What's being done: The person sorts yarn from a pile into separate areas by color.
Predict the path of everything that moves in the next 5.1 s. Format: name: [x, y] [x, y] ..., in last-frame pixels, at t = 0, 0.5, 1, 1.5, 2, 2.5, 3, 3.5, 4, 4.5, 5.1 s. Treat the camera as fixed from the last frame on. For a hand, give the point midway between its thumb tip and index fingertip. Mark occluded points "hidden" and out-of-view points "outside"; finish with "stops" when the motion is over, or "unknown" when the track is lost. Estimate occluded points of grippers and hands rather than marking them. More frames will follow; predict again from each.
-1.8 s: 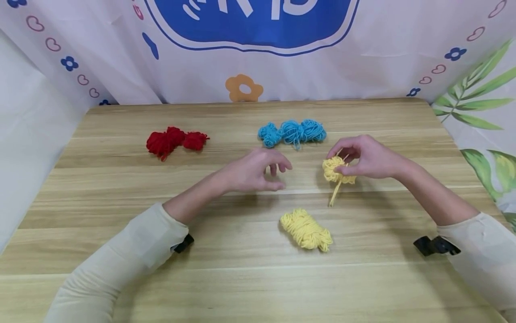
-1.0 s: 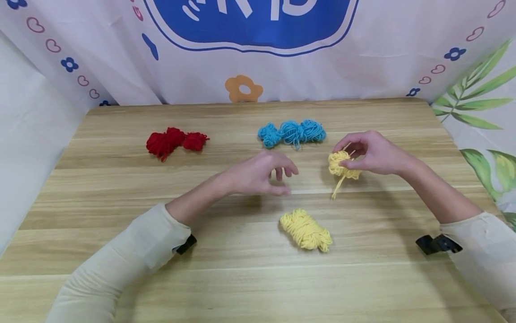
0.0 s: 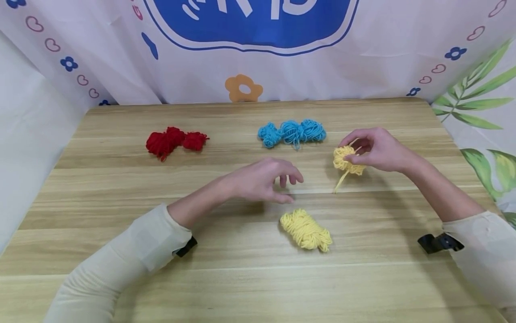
small golden-yellow yarn bundle: [348, 161] [349, 158] [351, 156] [353, 152] [354, 150] [356, 146] [358, 144] [359, 142] [361, 140] stops
large pale-yellow yarn bundle: [306, 231] [306, 231] [306, 231] [306, 231] [306, 231] [306, 231] [306, 231] [306, 232] [309, 232] [310, 226] [317, 216]
left hand: [291, 193] [294, 196] [296, 203] [296, 208] [297, 215] [293, 220] [292, 227] [292, 227] [297, 229] [297, 225] [304, 212]
right hand: [336, 154] [337, 153] [339, 150] [340, 145] [341, 143] [344, 140] [348, 136] [348, 135] [350, 133] stops

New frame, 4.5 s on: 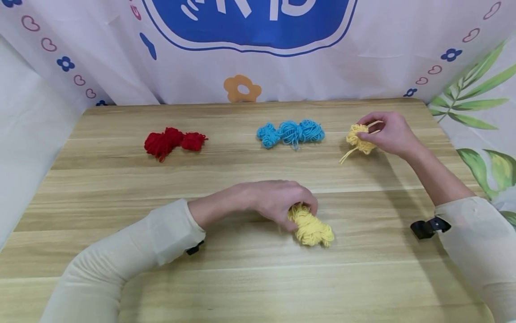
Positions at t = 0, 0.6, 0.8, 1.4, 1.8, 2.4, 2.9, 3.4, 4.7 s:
large pale-yellow yarn bundle: [310, 226] [317, 216] [319, 210] [320, 193] [319, 186] [320, 178] [321, 174] [324, 168] [329, 156]
left hand: [296, 225] [304, 212] [305, 208] [307, 192] [307, 185] [307, 177] [309, 172] [311, 167] [319, 158]

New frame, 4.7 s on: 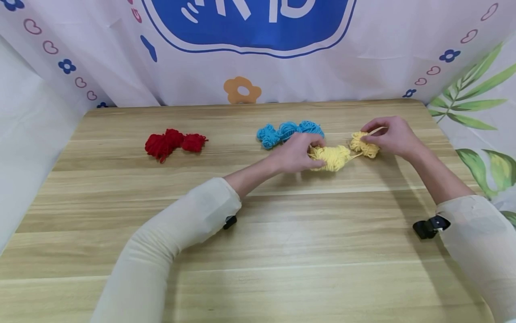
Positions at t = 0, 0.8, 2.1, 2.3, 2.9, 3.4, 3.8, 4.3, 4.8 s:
large pale-yellow yarn bundle: [329, 157] [335, 157] [337, 156] [338, 155] [338, 154] [340, 154] [343, 156] [346, 157] [348, 158]
left hand: [319, 159] [324, 158] [328, 157] [328, 155] [329, 154] [331, 155] [335, 156] [338, 156] [341, 157]

